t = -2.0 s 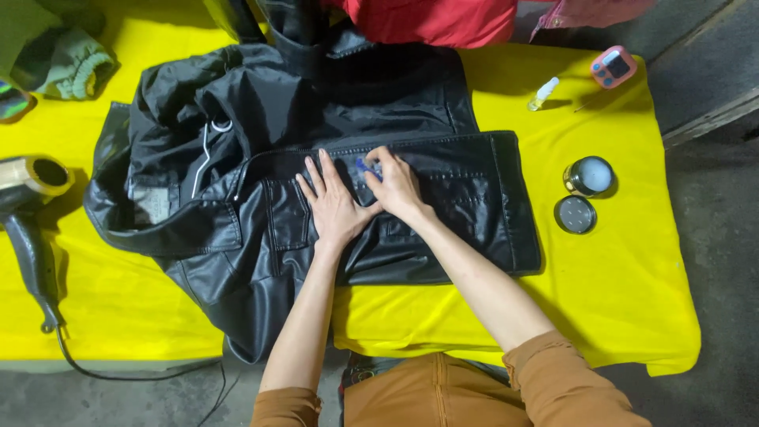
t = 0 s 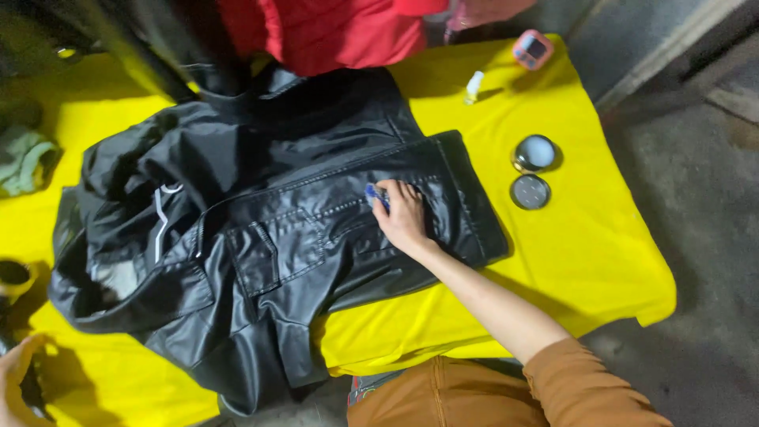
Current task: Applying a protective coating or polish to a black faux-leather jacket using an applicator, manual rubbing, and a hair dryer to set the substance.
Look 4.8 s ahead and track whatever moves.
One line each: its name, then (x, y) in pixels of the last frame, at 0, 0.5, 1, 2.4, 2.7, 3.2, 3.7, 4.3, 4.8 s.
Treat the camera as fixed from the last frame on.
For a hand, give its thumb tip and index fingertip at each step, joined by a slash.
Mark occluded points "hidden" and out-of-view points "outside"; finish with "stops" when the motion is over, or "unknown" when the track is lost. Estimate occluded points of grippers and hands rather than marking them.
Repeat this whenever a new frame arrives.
blue-tipped applicator with wooden handle: (378, 196) (378, 198) (380, 197) hidden hidden (497, 160) stops
small spray bottle with white top: (473, 87) (473, 87) (473, 87) (473, 87) (469, 89) (592, 116) (558, 150) (548, 154) (564, 147)
black and gold hair dryer: (11, 299) (17, 297) (2, 300) outside stops
right hand: (376, 202)/(379, 188) (374, 203)/(377, 190) (376, 201)/(379, 192) (467, 104)/(489, 78) (462, 92)/(475, 77) (590, 119)/(591, 93) (550, 160)/(552, 139) (539, 165)/(542, 145) (549, 158)/(554, 141)

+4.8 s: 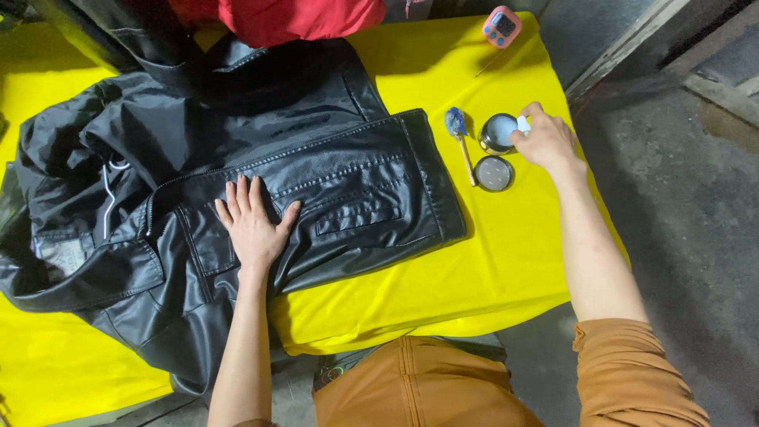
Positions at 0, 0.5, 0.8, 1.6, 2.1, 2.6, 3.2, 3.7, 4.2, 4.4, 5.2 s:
small spray bottle with white top: (524, 127) (305, 164) (277, 183) (277, 175) (273, 176) (270, 177) (264, 162) (299, 165) (296, 159) (283, 171) (274, 156)
left hand: (300, 204)/(256, 179) (301, 207)/(255, 179) (300, 208)/(245, 177) (298, 209)/(241, 179) stops
right hand: (509, 137)/(515, 121) (307, 174)/(298, 149) (275, 194)/(260, 170) (275, 183)/(268, 165) (271, 182)/(265, 167) (269, 186)/(262, 170) (259, 170)/(258, 155) (295, 179)/(290, 166) (292, 173)/(286, 158) (281, 180)/(275, 164) (270, 167)/(263, 151)

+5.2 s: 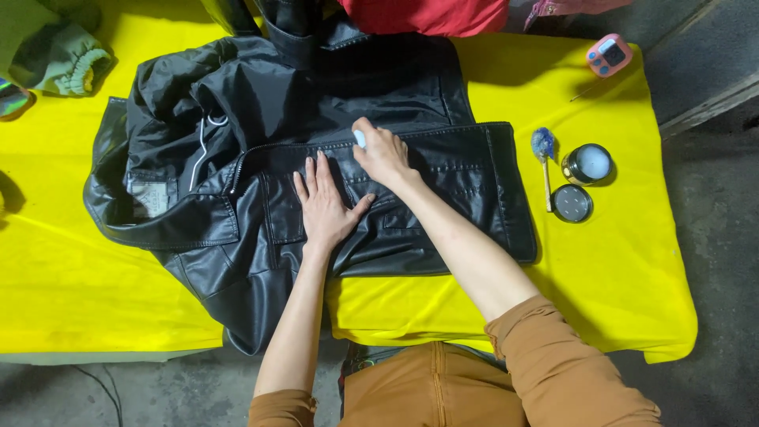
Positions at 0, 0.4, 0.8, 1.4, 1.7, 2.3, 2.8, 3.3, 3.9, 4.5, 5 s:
small spray bottle with white top: (361, 140) (377, 143) (376, 162) (385, 155) (350, 168) (355, 143) (387, 142) (383, 149) (356, 163) (363, 149) (349, 162)
right hand: (353, 150)/(349, 134) (365, 157)/(361, 139) (367, 175)/(362, 157) (379, 165)/(376, 149) (345, 174)/(339, 156) (348, 152)/(347, 137) (377, 157)/(375, 139) (378, 160)/(370, 140) (349, 171)/(341, 154) (355, 159)/(354, 140) (346, 167)/(344, 151)

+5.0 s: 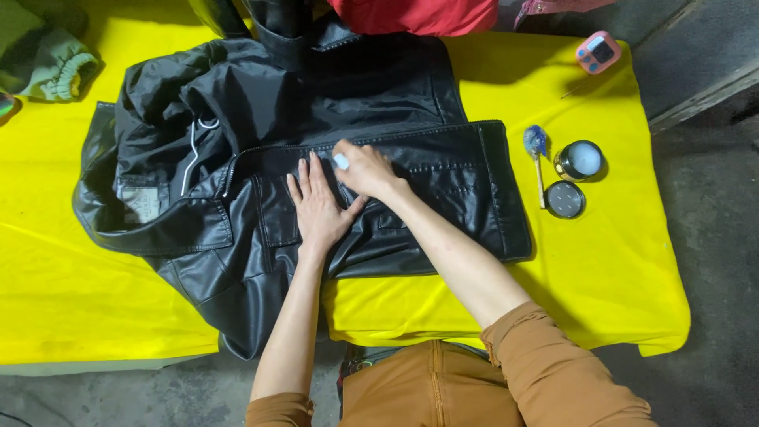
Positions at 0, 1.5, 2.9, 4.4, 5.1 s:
small spray bottle with white top: (343, 163) (350, 165) (372, 148) (372, 151) (357, 159)
right hand: (340, 167)/(337, 151) (345, 171)/(341, 155) (364, 158)/(361, 143) (363, 164)/(360, 146) (349, 171)/(345, 153)

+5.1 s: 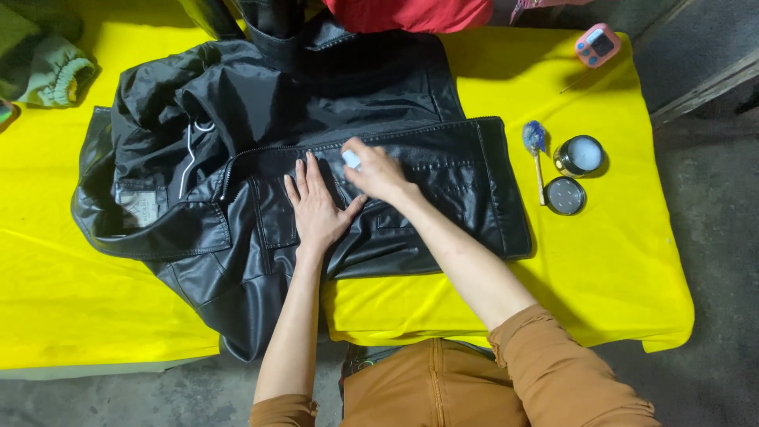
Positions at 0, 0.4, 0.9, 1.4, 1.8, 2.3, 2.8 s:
small spray bottle with white top: (352, 160) (352, 172) (499, 78) (533, 52) stops
left hand: (368, 201)/(312, 157) (367, 201)/(310, 157) (369, 199)/(312, 156) (368, 188)/(312, 149) (367, 190)/(312, 149) (369, 195)/(313, 154) (370, 174)/(341, 140)
right hand: (345, 172)/(340, 154) (346, 181)/(340, 162) (489, 83)/(497, 74) (531, 47)/(537, 47) (522, 57)/(541, 44) (429, 157)/(448, 128) (374, 236)/(380, 200)

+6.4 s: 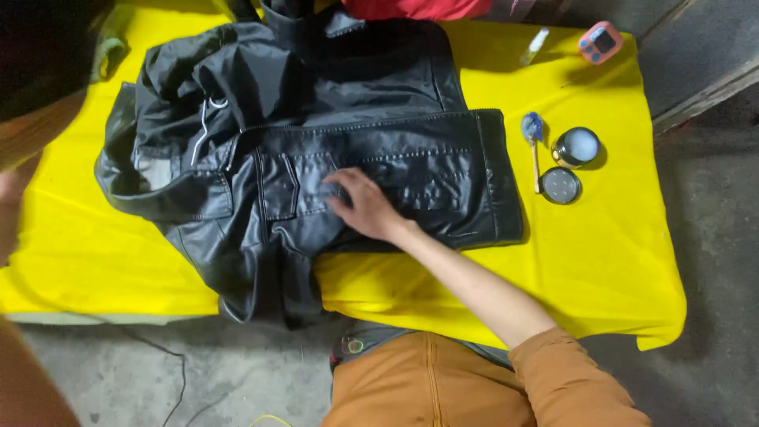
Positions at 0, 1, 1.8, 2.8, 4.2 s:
black and gold hair dryer: hidden (279, 115) (275, 118) (224, 132) (257, 131)
left hand: (64, 150)/(48, 162) (280, 169)/(270, 153) (281, 173)/(260, 168) (235, 188)/(229, 174) (252, 185)/(242, 177)
right hand: (330, 206)/(327, 187) (377, 210)/(368, 195) (378, 210)/(369, 197) (347, 181)/(354, 141) (350, 183)/(378, 140)

